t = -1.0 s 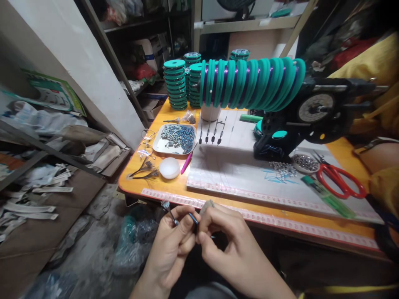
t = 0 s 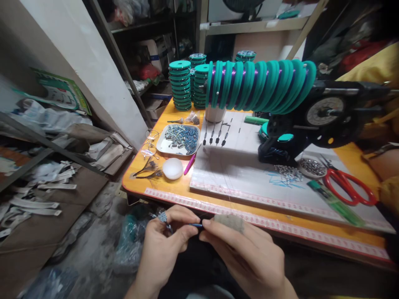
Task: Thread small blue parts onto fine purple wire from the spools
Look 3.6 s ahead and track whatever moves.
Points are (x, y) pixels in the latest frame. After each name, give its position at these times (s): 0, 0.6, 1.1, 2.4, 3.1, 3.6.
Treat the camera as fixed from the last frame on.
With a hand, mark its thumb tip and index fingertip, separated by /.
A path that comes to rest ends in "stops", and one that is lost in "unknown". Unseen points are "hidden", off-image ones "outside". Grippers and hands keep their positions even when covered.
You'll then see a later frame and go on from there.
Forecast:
bunch of light blue beads on wires: (164, 218) (169, 192) (183, 219) (165, 220) (176, 233) (161, 237)
left hand: (199, 224)/(194, 225) (179, 191)/(181, 190) (198, 208)/(202, 190) (192, 222)/(194, 218) (195, 228)/(198, 243) (195, 239)/(195, 264)
right hand: (210, 236)/(201, 226) (211, 225)/(209, 216) (219, 218)/(216, 207) (225, 212)/(220, 194) (217, 228)/(199, 220) (223, 238)/(206, 236)

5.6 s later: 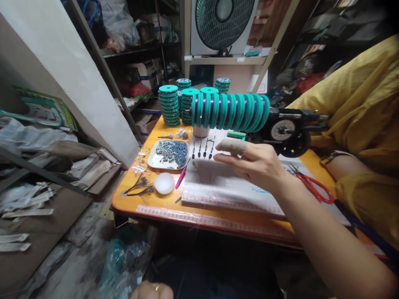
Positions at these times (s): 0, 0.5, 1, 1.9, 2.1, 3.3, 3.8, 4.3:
bunch of light blue beads on wires: hidden hidden (160, 297) (164, 214) (157, 225) (161, 236) (162, 244) (163, 248)
right hand: (226, 161)/(212, 163) (179, 275)/(166, 263) (192, 258)/(178, 243) (206, 239)/(199, 241) (204, 245)/(200, 254) (202, 247)/(214, 262) (202, 244)/(211, 260) (199, 248)/(188, 236)

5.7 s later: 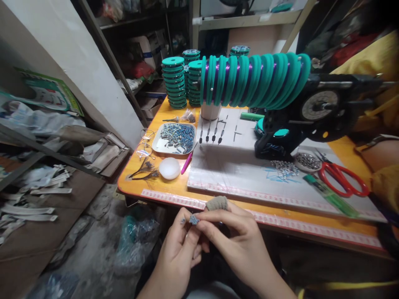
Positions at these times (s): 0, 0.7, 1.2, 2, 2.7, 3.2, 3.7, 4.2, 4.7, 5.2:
bunch of light blue beads on wires: (193, 220) (185, 218) (186, 219) (152, 235) (152, 253) (154, 209) (155, 208) (136, 178) (134, 173) (165, 210)
bunch of dark beads on wire loops: (150, 174) (150, 174) (150, 174) (150, 174) (150, 174) (150, 174) (150, 174) (150, 174) (141, 171) (179, 210)
left hand: (201, 221)/(199, 234) (189, 221)/(186, 237) (190, 221)/(186, 237) (164, 230)/(171, 244) (167, 243)/(171, 243) (162, 212)/(161, 225) (161, 214)/(171, 225) (135, 182)/(142, 185) (139, 173)/(142, 175) (185, 209)/(182, 215)
right hand: (201, 219)/(194, 218) (208, 226)/(199, 227) (208, 228)/(200, 229) (206, 244)/(204, 263) (201, 245)/(201, 263) (203, 230)/(187, 234) (203, 229)/(187, 228) (195, 241)/(177, 241) (201, 229)/(186, 228) (211, 219)/(200, 215)

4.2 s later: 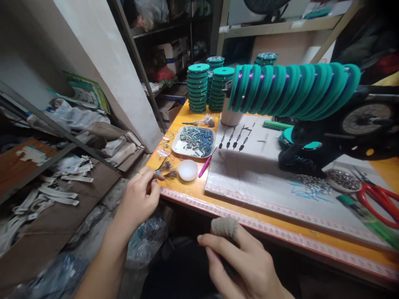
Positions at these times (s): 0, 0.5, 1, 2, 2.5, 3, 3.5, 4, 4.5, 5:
bunch of light blue beads on wires: (157, 175) (155, 171) (183, 210) (194, 224) (201, 240) (202, 240) (201, 240) (202, 240) (199, 233) (195, 226)
bunch of dark beads on wire loops: (170, 175) (162, 169) (199, 212) (211, 227) (216, 237) (217, 238) (216, 238) (217, 239) (212, 233) (206, 232)
left hand: (156, 179)/(161, 183) (161, 171)/(162, 173) (203, 212)/(200, 218) (218, 228)/(220, 233) (215, 237)/(223, 237) (214, 236)/(224, 237) (214, 237)/(223, 238) (213, 237)/(222, 238) (212, 232)/(219, 237) (211, 232)/(211, 235)
right hand: (215, 245)/(198, 242) (221, 234)/(206, 231) (233, 227)/(222, 220) (230, 234)/(221, 239) (231, 238)/(223, 247) (231, 239)/(222, 247) (232, 241)/(224, 250) (231, 240)/(224, 250) (230, 234)/(221, 239) (226, 242)/(215, 230)

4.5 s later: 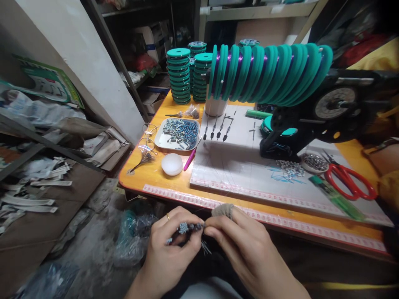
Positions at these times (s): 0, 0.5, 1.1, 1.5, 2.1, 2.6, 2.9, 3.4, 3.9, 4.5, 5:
bunch of light blue beads on wires: (183, 228) (179, 221) (175, 225) (133, 168) (146, 167) (161, 165) (174, 201) (175, 208) (173, 211) (173, 223) (174, 216)
bunch of dark beads on wire loops: (195, 227) (189, 227) (184, 225) (139, 172) (145, 172) (150, 172) stops
small silver cylindrical sinker: hidden hidden hidden hidden hidden (184, 169) (195, 211) (201, 220) (202, 220) (208, 232) (208, 227)
left hand: (196, 225)/(203, 229) (195, 225)/(195, 228) (188, 221)/(188, 228) (145, 173)/(141, 170) (172, 141)/(176, 141) (183, 168)/(184, 162) (196, 207)/(193, 203) (199, 216)/(198, 212) (202, 219)/(197, 217) (203, 230)/(203, 225) (198, 218)/(200, 225)
right hand: (213, 226)/(205, 231) (209, 234)/(199, 223) (203, 231)/(199, 240) (216, 231)/(209, 234) (216, 221)/(207, 221) (222, 222)/(215, 223) (217, 227)/(210, 229) (219, 230)/(216, 244) (214, 222)/(203, 219) (212, 231)/(201, 227) (208, 231)/(202, 226)

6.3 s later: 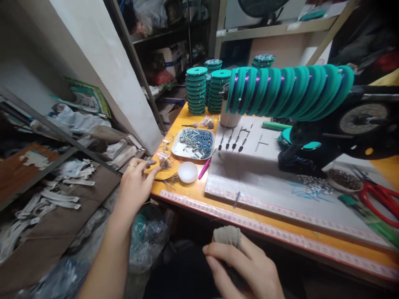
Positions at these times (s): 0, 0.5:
bunch of light blue beads on wires: (148, 164) (142, 181)
bunch of brown beads on wire loops: (163, 164) (157, 173)
left hand: (159, 169)/(158, 168) (161, 178)/(157, 176)
right hand: (215, 254)/(206, 256) (222, 249)/(213, 252)

